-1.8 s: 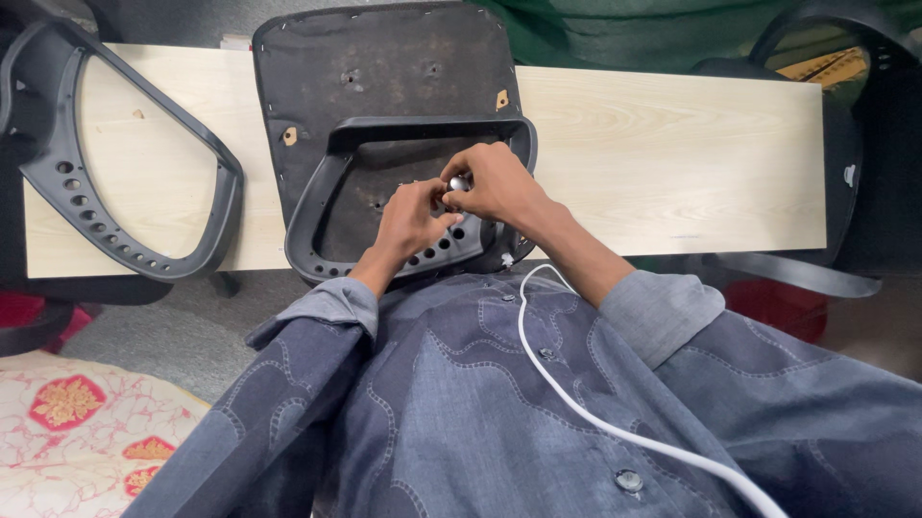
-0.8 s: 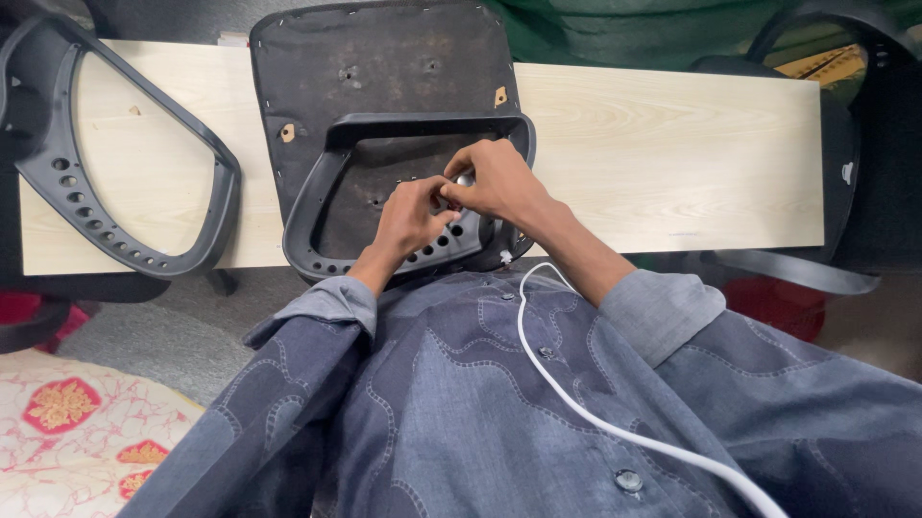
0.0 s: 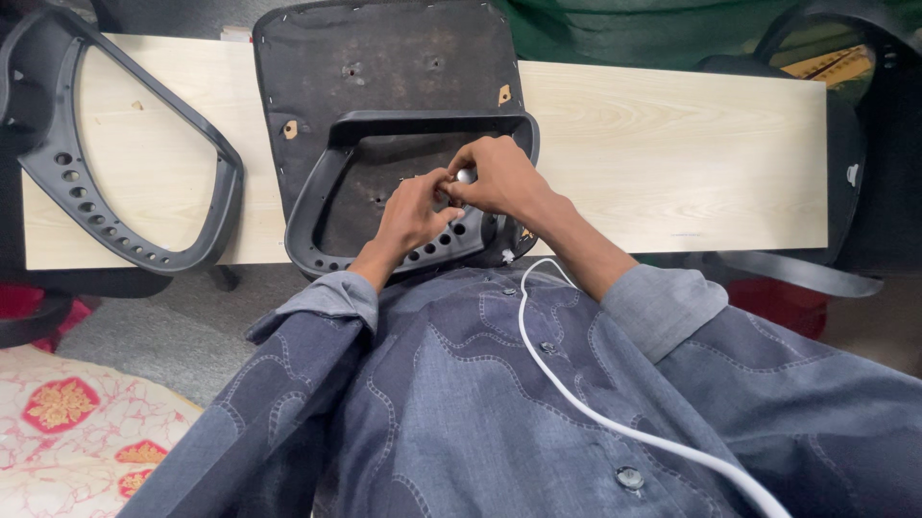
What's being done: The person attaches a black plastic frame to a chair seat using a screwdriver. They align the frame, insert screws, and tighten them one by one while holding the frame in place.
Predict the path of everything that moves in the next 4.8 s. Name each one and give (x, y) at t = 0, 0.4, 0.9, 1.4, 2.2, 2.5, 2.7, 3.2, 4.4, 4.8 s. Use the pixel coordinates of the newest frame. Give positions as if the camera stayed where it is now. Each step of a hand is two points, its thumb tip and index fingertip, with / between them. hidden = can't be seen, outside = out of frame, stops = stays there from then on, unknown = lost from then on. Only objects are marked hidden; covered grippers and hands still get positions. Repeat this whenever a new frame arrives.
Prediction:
screwdriver with dark red handle: (462, 178) (461, 178) (464, 177) (464, 180) (464, 181) (464, 182) (468, 179) (467, 178) (472, 196) (485, 203)
left hand: (461, 213)/(453, 189) (460, 213)/(454, 197) (461, 212)/(457, 196) (462, 212)/(459, 189) (462, 214)/(456, 197) (462, 213)/(459, 196) (463, 212)/(458, 198) (464, 211)/(456, 194) (445, 240)/(442, 218) (434, 257)/(451, 232)
right hand: (446, 188)/(456, 174) (450, 185)/(458, 173) (451, 183)/(455, 174) (460, 191)/(450, 180) (456, 188)/(454, 178) (451, 190)/(449, 175) (456, 186)/(469, 174) (453, 185)/(464, 171) (459, 202)/(465, 192) (496, 208)/(487, 196)

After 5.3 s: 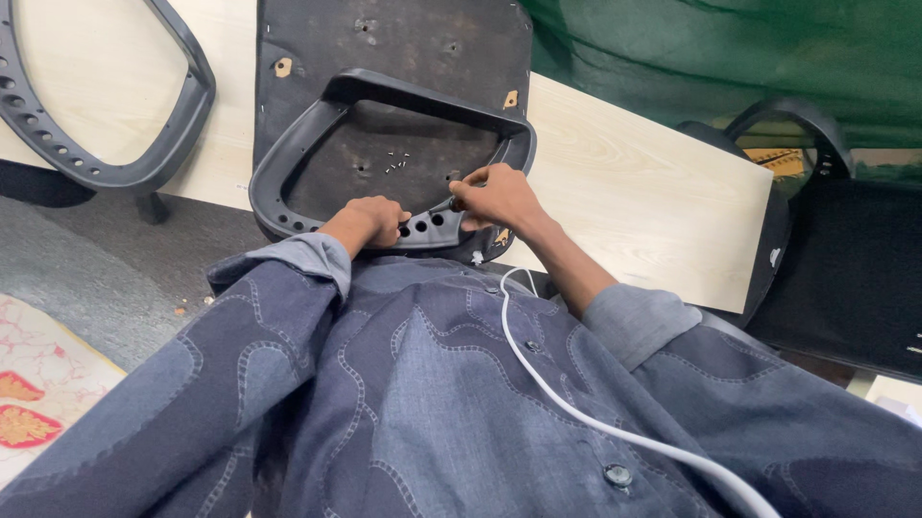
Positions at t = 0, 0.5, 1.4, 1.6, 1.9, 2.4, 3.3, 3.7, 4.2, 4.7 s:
left hand: (394, 234)/(408, 216) (418, 228)/(421, 215) stops
right hand: (455, 186)/(467, 190) (442, 204)/(455, 192) (456, 205)/(461, 191) (459, 210)/(446, 178) (456, 205)/(465, 191) (453, 206)/(464, 183) (467, 216)/(452, 186) (459, 199)/(464, 199) (458, 201)/(472, 192) (469, 215)/(457, 193)

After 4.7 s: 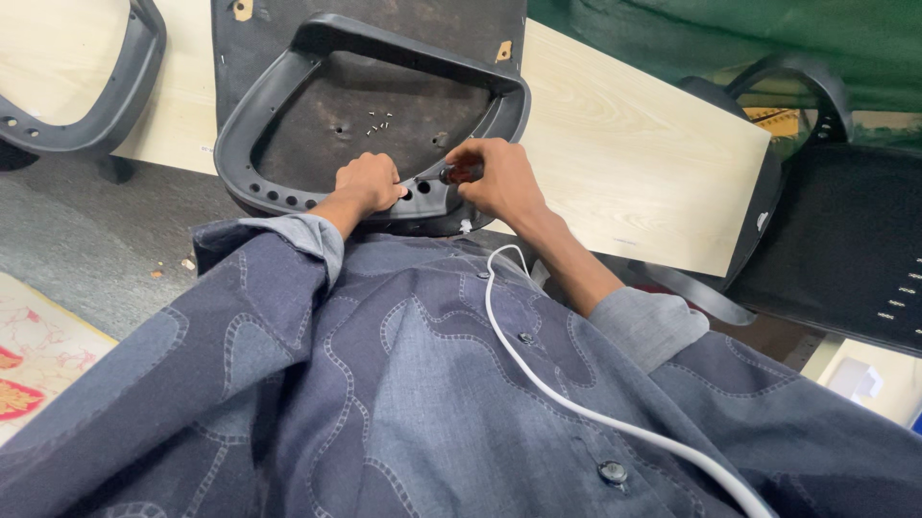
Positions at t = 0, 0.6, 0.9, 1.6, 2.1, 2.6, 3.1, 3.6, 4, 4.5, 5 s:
left hand: (404, 193)/(395, 184) (406, 193)/(397, 184) (407, 192)/(401, 172) (402, 192)/(410, 171) (402, 190)/(410, 181) (395, 186)/(396, 180) (401, 191)/(399, 186) (409, 188)/(401, 172) (412, 184)/(398, 170) (406, 188)/(394, 175) (388, 186)/(379, 179)
right hand: (464, 184)/(451, 160) (454, 179)/(460, 173) (467, 189)/(456, 164) (464, 189)/(454, 169) (467, 191)/(460, 171) stops

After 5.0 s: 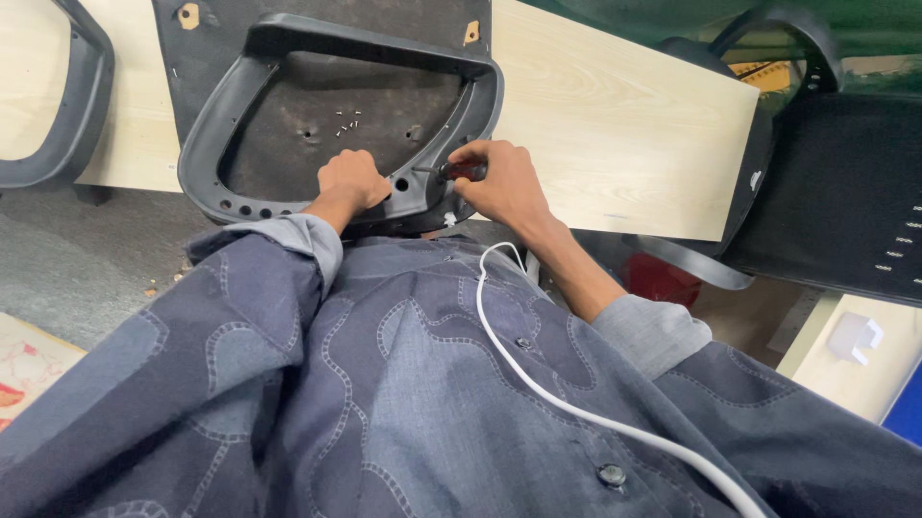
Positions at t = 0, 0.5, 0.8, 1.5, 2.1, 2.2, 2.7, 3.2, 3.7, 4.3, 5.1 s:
black plastic armrest frame: (343, 125) (347, 123) (358, 135) (355, 127) (356, 133) (361, 135) (361, 135) (361, 135) (361, 135) (361, 135) (309, 125)
small silver screw: hidden hidden hidden hidden hidden hidden hidden (361, 168) (357, 148) (353, 126) hidden
left hand: (375, 184)/(366, 177) (390, 199)/(370, 192) (391, 202)/(381, 200) (378, 178)/(379, 182) (366, 168)/(367, 166) (365, 170)/(368, 169) (357, 141)/(357, 138) (356, 179)/(359, 184) (357, 155)/(360, 157) (379, 167)/(371, 172) (306, 219)/(314, 189)
right hand: (462, 182)/(455, 161) (465, 171)/(463, 155) (465, 168)/(462, 152) (463, 171)/(462, 151) (464, 170)/(463, 151) (466, 170)/(464, 153) (468, 169)/(463, 151) (466, 169)/(463, 152) (464, 169)/(462, 152) (464, 169)/(461, 150) (461, 163)/(465, 145)

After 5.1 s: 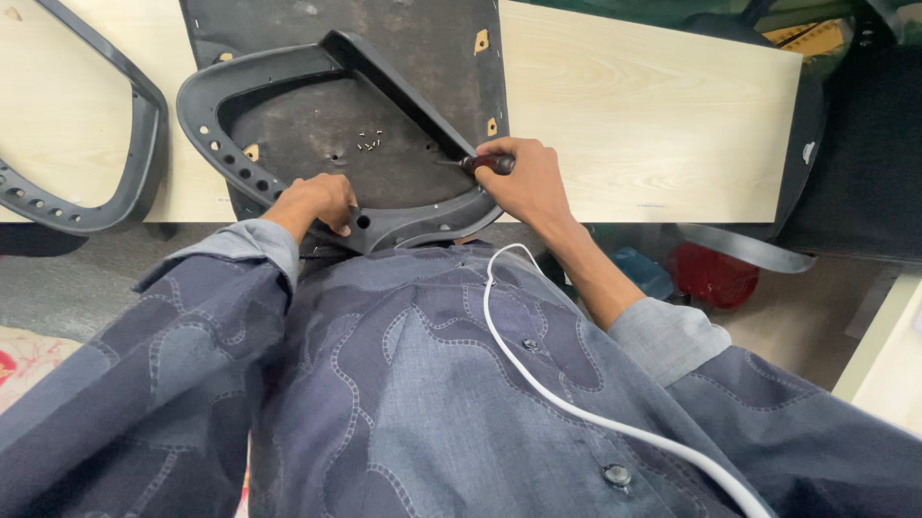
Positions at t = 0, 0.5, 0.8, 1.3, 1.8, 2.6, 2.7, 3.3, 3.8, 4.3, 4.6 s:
screwdriver with dark red handle: (480, 164) (470, 206) (470, 208) (460, 207) (447, 210) (451, 208) (445, 210) (457, 204) (453, 199) (471, 189) (466, 186)
left hand: (347, 233)/(353, 204) (397, 233)/(396, 205) (384, 229)/(391, 204) (382, 229)/(389, 204) (378, 230)/(385, 205) (376, 227)/(383, 201) (376, 228)/(384, 200) (382, 218)/(389, 195) (452, 217)/(459, 198) (461, 215)/(454, 194) (460, 208)/(465, 190)
right hand: (479, 167)/(482, 148) (467, 209)/(476, 195) (468, 213)/(474, 198) (462, 216)/(454, 198) (452, 245)/(442, 218) (459, 218)/(447, 200) (453, 241)/(443, 213) (461, 214)/(462, 191) (463, 213)/(450, 198) (461, 198)/(469, 176) (471, 198)/(457, 176)

